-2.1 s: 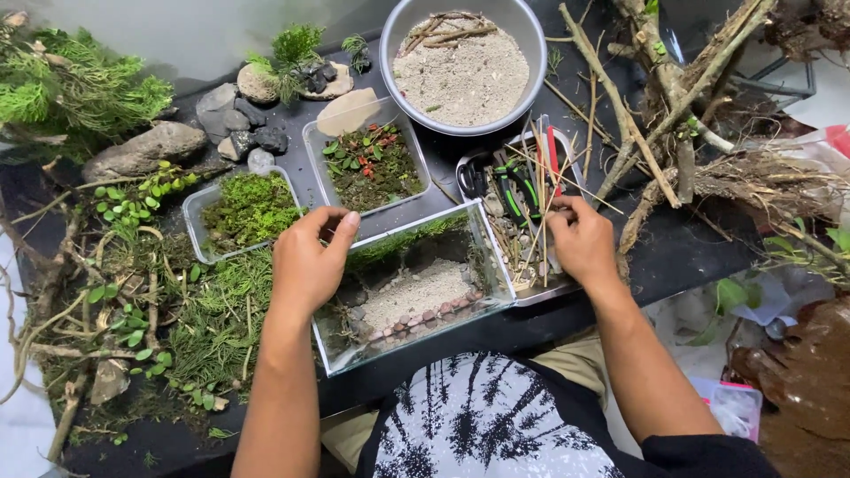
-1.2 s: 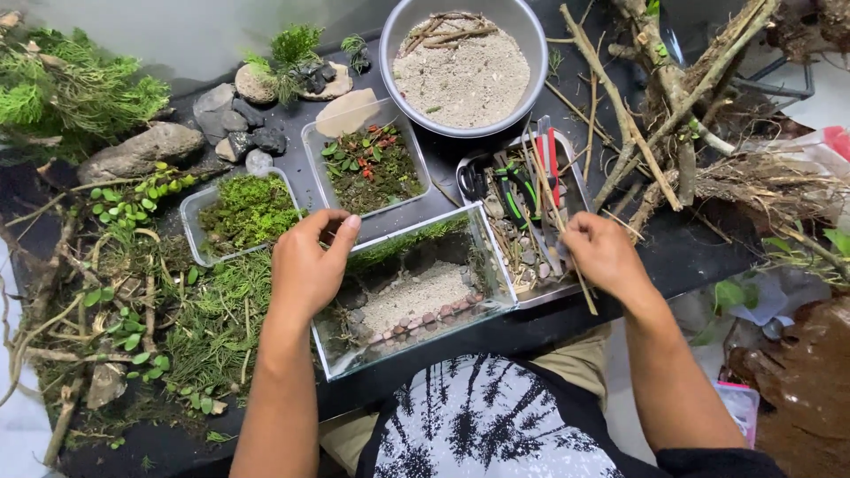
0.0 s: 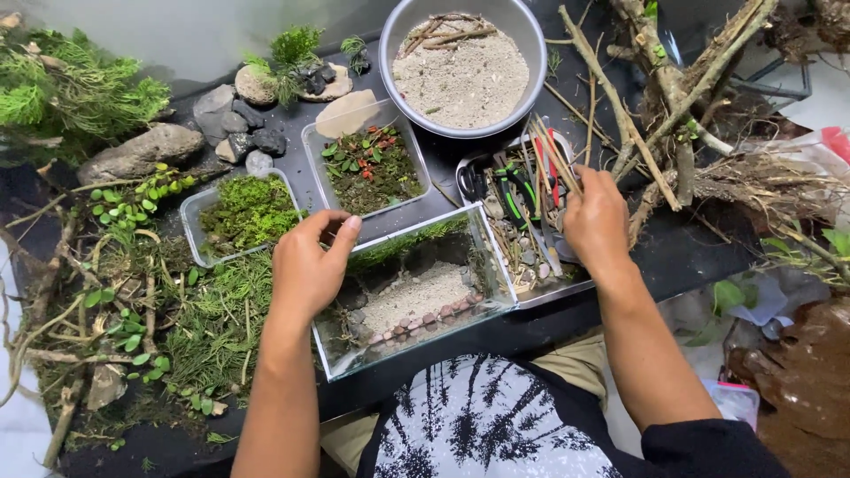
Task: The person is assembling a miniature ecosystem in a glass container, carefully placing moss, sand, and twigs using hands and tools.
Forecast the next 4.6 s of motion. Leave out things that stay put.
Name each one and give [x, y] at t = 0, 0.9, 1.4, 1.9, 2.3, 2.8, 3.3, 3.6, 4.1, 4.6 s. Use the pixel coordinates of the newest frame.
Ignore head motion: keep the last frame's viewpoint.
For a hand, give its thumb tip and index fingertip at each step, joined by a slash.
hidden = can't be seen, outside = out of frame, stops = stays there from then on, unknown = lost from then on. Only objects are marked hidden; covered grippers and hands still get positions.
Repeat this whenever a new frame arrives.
bunch of wooden skewers: [560, 162] [543, 174] stops
single wooden skewer: [617, 299] [619, 299] [677, 273] [691, 260] [560, 196] hidden hidden hidden hidden hidden
long metal tweezers: [543, 247] [543, 247] [543, 247] [543, 247] [543, 247] [544, 245] [535, 238] [565, 245] [569, 267] [605, 248]
left hand: [357, 220]/[350, 215] [354, 220]/[348, 220] [354, 219]/[348, 219] [354, 221]/[332, 196] [406, 243]/[405, 227] [414, 227]/[410, 229] [408, 218]/[409, 215] stops
right hand: [574, 196]/[575, 168] [628, 318]/[626, 312] [713, 320]/[712, 314] [730, 325]/[735, 302] [581, 242]/[586, 226] [546, 225]/[553, 224] [558, 268]/[552, 234] [605, 277]/[604, 263] [608, 285]/[599, 270] [651, 274]/[648, 257]

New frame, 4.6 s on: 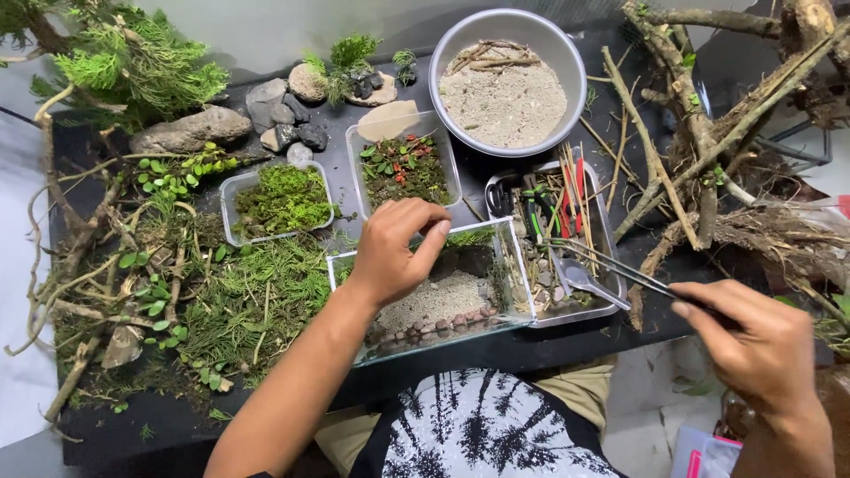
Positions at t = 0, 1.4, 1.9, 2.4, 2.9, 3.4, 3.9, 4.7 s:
long metal tweezers: [631, 275] [508, 263] [510, 274] [486, 278] [486, 277] [483, 274] [607, 244] [592, 277]
small pebble: [547, 242] [413, 252] [423, 270] [422, 281] [422, 283] hidden hidden hidden
left hand: [448, 226]/[453, 225] [409, 254]/[422, 231] [400, 246]/[408, 219] [398, 244]/[409, 234] [406, 247]/[419, 244] [406, 247]/[417, 244] [407, 250]/[417, 244] [418, 254]/[421, 266]
right hand: [673, 306]/[671, 289] [567, 287]/[564, 272] [566, 291]/[559, 274] [530, 280]/[538, 290] [524, 280]/[534, 292] [526, 278]/[531, 290] [664, 275]/[660, 252] [621, 290]/[619, 278]

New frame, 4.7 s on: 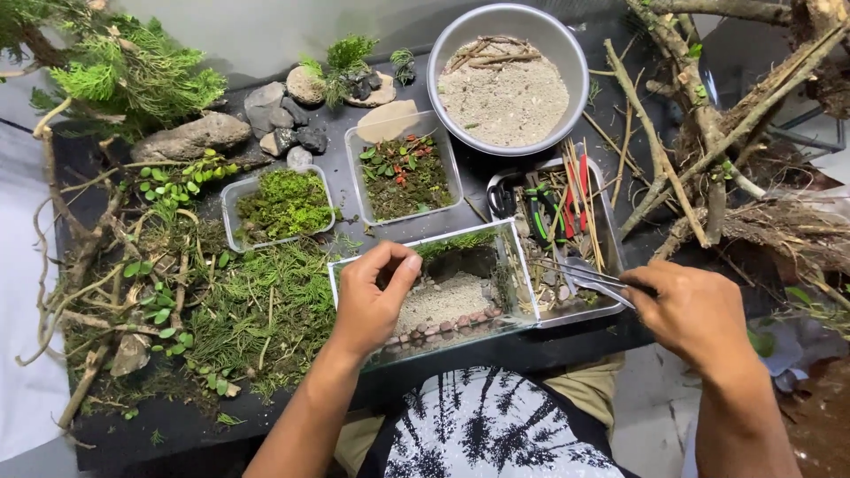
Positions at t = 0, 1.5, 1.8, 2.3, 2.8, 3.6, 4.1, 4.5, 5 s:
long metal tweezers: [595, 278] [520, 272] [515, 274] [487, 277] [455, 294] [451, 294] [451, 296] [452, 293] [507, 275]
small pebble: hidden [424, 277] [420, 277] [392, 283] [388, 302] hidden hidden hidden hidden
left hand: [416, 260]/[419, 272] [421, 282]/[430, 269] [417, 282]/[423, 271] [386, 274]/[396, 267] [374, 260]/[384, 256] [378, 259]/[387, 258] stops
right hand: [625, 289]/[623, 277] [576, 287]/[574, 275] [566, 290]/[563, 275] [533, 291]/[529, 274] [493, 293]/[493, 298] [490, 292]/[488, 297] [490, 294]/[492, 300] [489, 294]/[492, 299] [554, 295]/[551, 272]

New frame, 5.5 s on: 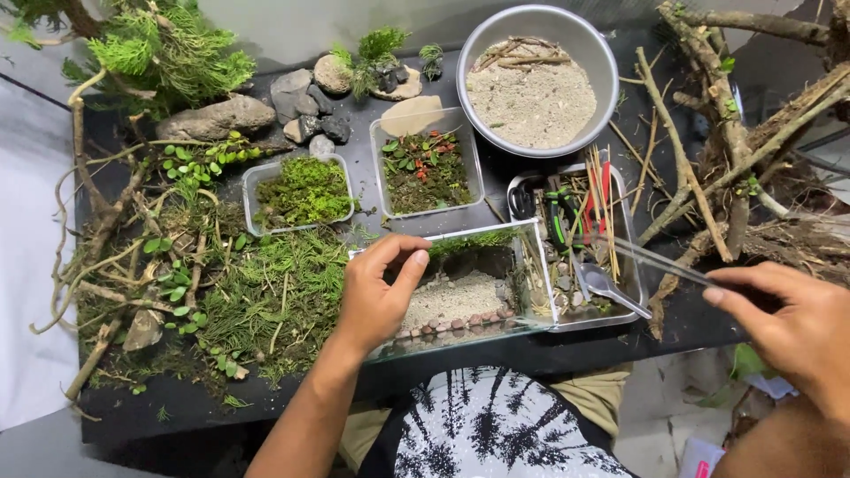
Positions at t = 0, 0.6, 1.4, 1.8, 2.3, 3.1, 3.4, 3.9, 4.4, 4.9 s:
long metal tweezers: [657, 262] [619, 295] [623, 297] [636, 302] [625, 309] [664, 291] [633, 280] [549, 277] [543, 276] [538, 277]
small pale pebble: hidden hidden hidden hidden hidden [580, 270] [535, 270] [457, 278] [449, 275] [458, 278]
left hand: [423, 255]/[430, 250] [423, 257]/[431, 252] [423, 260]/[431, 253] [424, 260]/[430, 253] [424, 261]/[432, 254] [426, 261]/[434, 251] [448, 273]/[457, 251] [458, 283]/[467, 272] [449, 278]/[454, 270] [436, 280]/[448, 269]
right hand: [708, 291]/[707, 277] [651, 312]/[655, 307] [658, 310]/[658, 303] [668, 319]/[674, 311] [663, 323]/[663, 319] [710, 309]/[710, 302] [700, 297]/[700, 289] [608, 293]/[610, 279] [600, 290]/[601, 276] [587, 281]/[585, 278]

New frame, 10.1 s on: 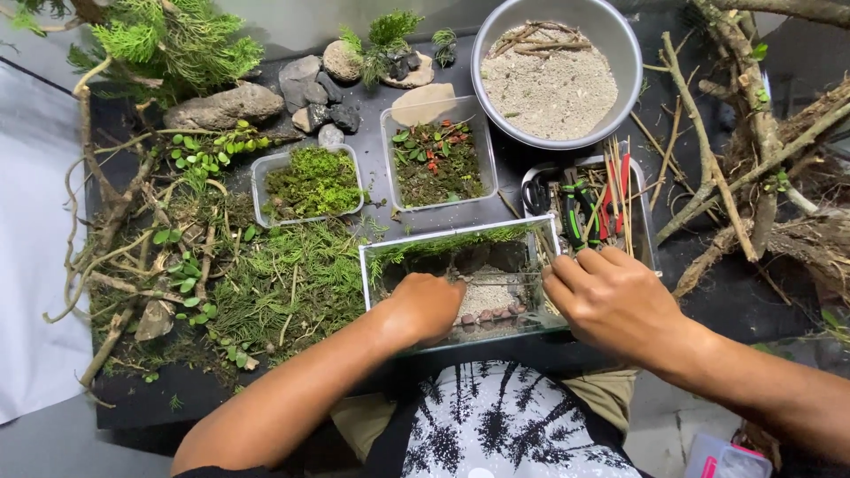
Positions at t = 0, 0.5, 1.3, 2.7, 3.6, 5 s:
long metal tweezers: [513, 276] [512, 278] [513, 282] [513, 284] [519, 280] [634, 287]
left hand: [443, 316]/[453, 294] [443, 319]/[452, 296] [446, 316]/[453, 301] [445, 319]/[453, 297] [434, 309]/[464, 288] [463, 313]/[460, 316]
right hand: [568, 288]/[563, 287] [561, 285]/[559, 285] [555, 291]/[559, 293] [565, 296]/[562, 293] [578, 285]/[568, 286] [670, 298]/[670, 289]

